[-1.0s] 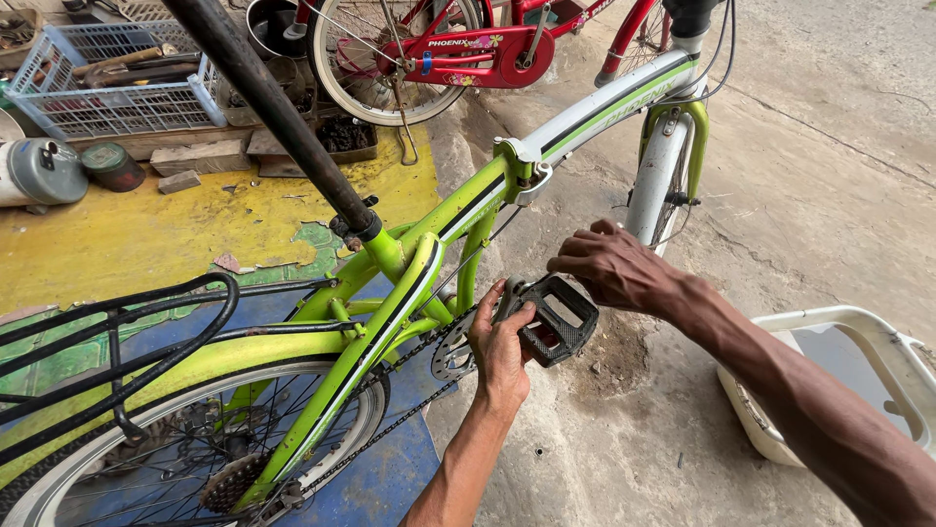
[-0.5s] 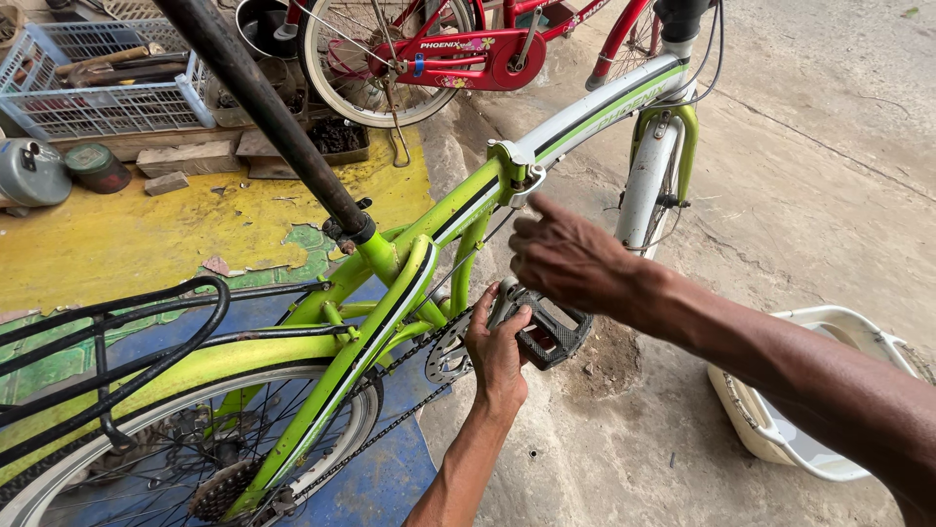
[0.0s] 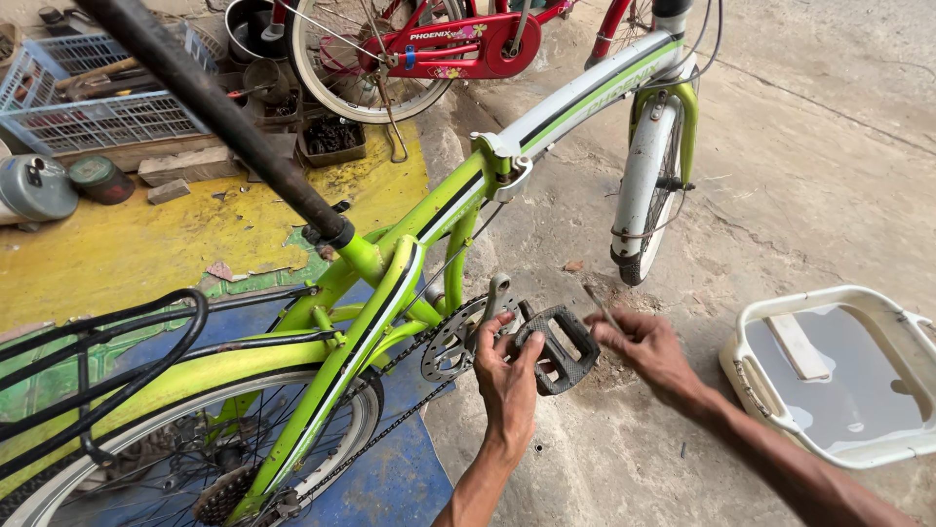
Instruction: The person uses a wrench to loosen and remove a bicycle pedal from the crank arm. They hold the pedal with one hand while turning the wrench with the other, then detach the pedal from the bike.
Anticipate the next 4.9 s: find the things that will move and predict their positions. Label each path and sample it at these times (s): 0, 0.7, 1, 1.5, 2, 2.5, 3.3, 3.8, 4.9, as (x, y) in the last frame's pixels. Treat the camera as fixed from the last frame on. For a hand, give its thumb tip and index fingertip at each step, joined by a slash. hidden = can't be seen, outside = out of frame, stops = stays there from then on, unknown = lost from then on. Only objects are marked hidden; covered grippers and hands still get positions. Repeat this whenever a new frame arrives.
black bicycle pedal: (556, 350) (548, 388) (547, 391) (549, 397) (552, 401) (556, 401) (559, 398) (558, 395) (551, 373)
metal open-end wrench: (604, 310) (577, 354) (575, 357) (582, 363) (584, 365) (582, 361) (592, 360) (593, 360) (584, 336)
left hand: (537, 336)/(515, 317) (499, 339)/(483, 325) (490, 296)/(479, 286) (493, 295)/(474, 279) (524, 376)/(537, 362) (538, 372)/(539, 363) (535, 372)/(544, 359) (530, 367)/(544, 355) (517, 342)/(525, 336)
right hand: (599, 335)/(593, 330) (558, 384)/(554, 390) (557, 387)/(552, 392) (565, 395)/(559, 399) (564, 399)/(558, 401) (566, 397)/(556, 398) (570, 398)/(562, 395) (568, 398)/(562, 396) (562, 373)/(561, 373)

